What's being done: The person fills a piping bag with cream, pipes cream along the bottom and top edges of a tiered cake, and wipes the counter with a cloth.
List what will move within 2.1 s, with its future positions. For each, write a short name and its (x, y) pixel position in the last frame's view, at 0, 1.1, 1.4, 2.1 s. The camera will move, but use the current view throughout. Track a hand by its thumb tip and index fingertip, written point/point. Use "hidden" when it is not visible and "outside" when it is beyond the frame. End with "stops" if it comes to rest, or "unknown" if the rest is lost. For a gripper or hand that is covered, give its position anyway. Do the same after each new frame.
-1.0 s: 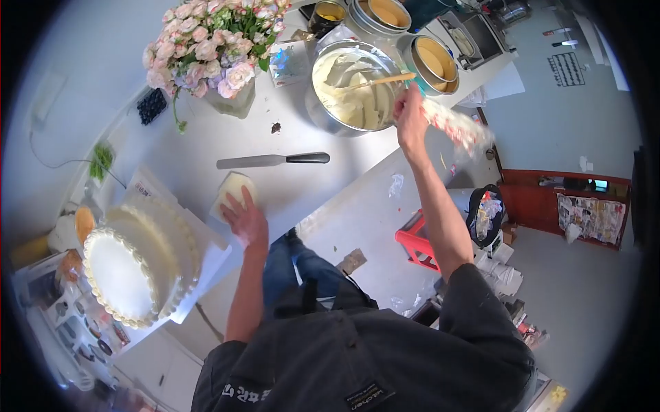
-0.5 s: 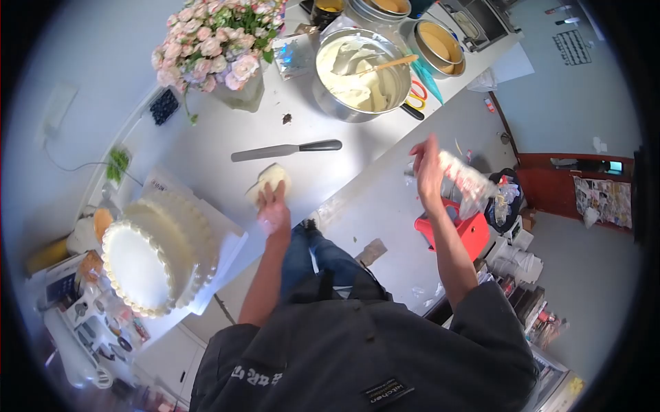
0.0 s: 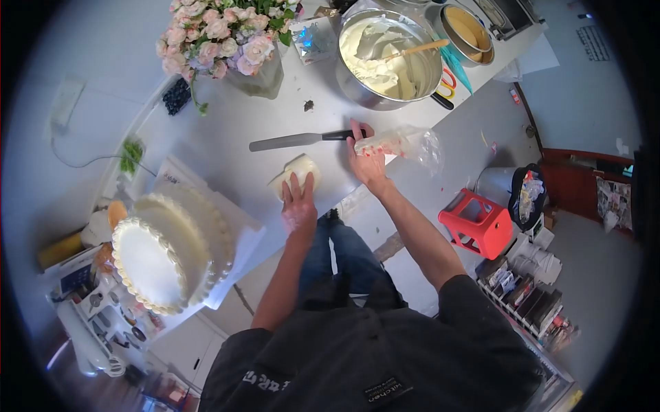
pale yellow cloth: (296, 175) (347, 113) (385, 161) (422, 108)
clear piping bag with red print: (400, 144) (486, 228) (496, 226) (501, 234)
black-handled palette knife: (307, 138) (448, 223) (463, 215) (470, 219)
left hand: (303, 198)/(309, 175) (355, 129)/(363, 110) (380, 185)/(396, 166) (414, 121)/(427, 109)
right hand: (349, 139)/(352, 120) (464, 256)/(466, 250) (475, 251)/(477, 245) (480, 254)/(480, 250)

